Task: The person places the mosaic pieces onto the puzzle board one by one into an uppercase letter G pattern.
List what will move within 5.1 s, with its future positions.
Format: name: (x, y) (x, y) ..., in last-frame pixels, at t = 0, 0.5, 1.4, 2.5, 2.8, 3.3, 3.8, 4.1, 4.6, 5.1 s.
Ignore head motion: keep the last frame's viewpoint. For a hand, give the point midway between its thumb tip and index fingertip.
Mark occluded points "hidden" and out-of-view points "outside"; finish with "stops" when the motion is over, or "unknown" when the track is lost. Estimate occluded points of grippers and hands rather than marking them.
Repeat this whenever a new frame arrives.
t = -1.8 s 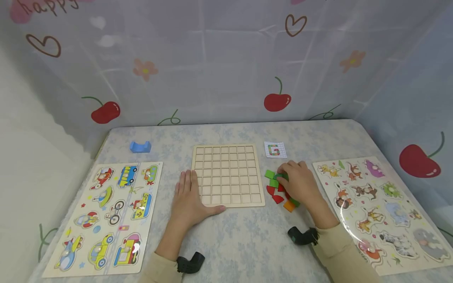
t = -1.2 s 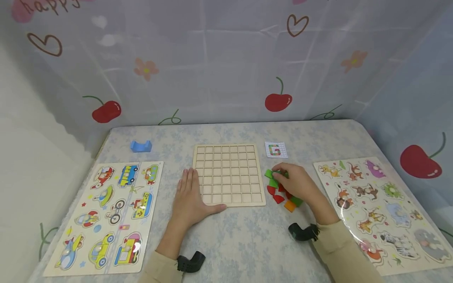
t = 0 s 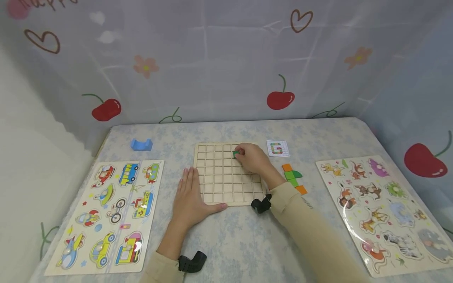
orange square tile: (287, 167) (287, 167) hidden (286, 167) (283, 163) (257, 155) (231, 153) (228, 152) stops
right hand: (236, 153) (236, 156) (276, 159) (287, 168) (283, 163) (258, 155) (231, 153) (228, 153) (227, 154) (234, 155)

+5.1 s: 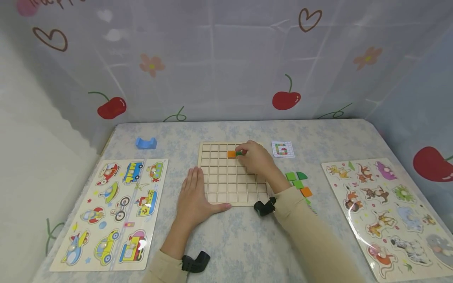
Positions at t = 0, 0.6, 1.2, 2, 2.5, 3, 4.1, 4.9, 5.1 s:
light green square tile: hidden hidden (274, 170) (234, 154) (223, 153) stops
right hand: (238, 155) (275, 169) (275, 171) (235, 153) (224, 153) (224, 155) (299, 172) (300, 170) (300, 168)

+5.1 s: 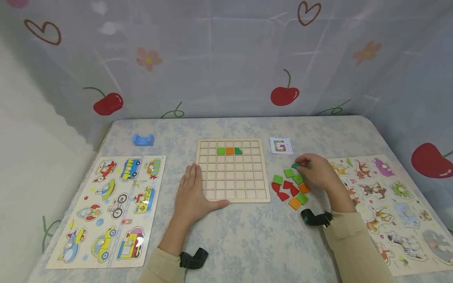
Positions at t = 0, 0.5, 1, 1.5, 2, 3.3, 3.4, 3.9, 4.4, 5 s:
dark green quarter-circle tile: (296, 165) (296, 163) (278, 154) (236, 149) (215, 150) stops
right hand: (298, 165) (296, 164) (279, 155) (235, 150) (215, 150) (215, 151) (215, 152) (228, 156) (276, 166) (288, 171)

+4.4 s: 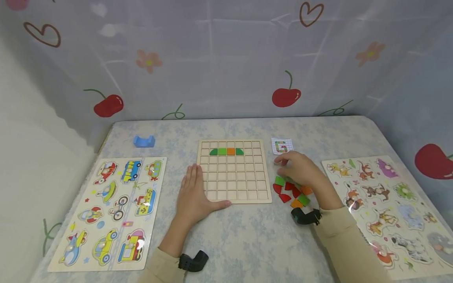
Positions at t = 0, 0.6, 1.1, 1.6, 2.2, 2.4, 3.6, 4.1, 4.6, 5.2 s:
light green square tile: (290, 173) (290, 171) (287, 167) (251, 157) (213, 157) stops
right hand: (278, 167) (290, 173) (287, 168) (251, 157) (214, 158) (213, 159) (265, 170) (303, 185) stops

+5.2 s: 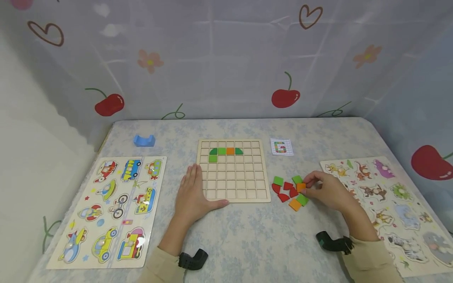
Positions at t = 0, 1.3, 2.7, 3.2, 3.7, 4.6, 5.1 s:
orange square tile: (301, 187) (257, 160) (214, 162) stops
light green square tile: (278, 181) (278, 181) (278, 181) (278, 181) (278, 180) (278, 177) (262, 164)
right hand: (303, 188) (259, 159) (215, 162) (217, 165) (247, 169) (280, 178) (263, 163)

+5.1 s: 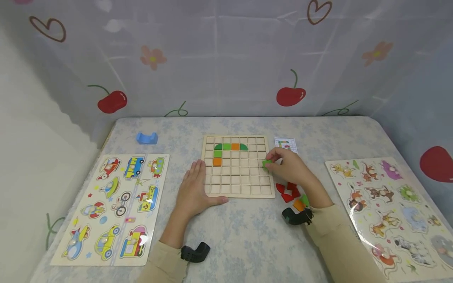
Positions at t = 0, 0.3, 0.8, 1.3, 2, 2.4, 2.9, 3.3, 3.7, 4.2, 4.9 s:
light green square tile: (266, 164) (241, 163) (217, 167) stops
red quarter-circle tile: (280, 188) (280, 188) (280, 188) (280, 188) (280, 188) (280, 188) (280, 188) (280, 188) (280, 188) (280, 187) (257, 172)
right hand: (267, 163) (243, 162) (220, 168) (219, 172) (267, 166) (288, 162) (294, 161) (295, 161) (295, 171) (282, 188) (258, 175)

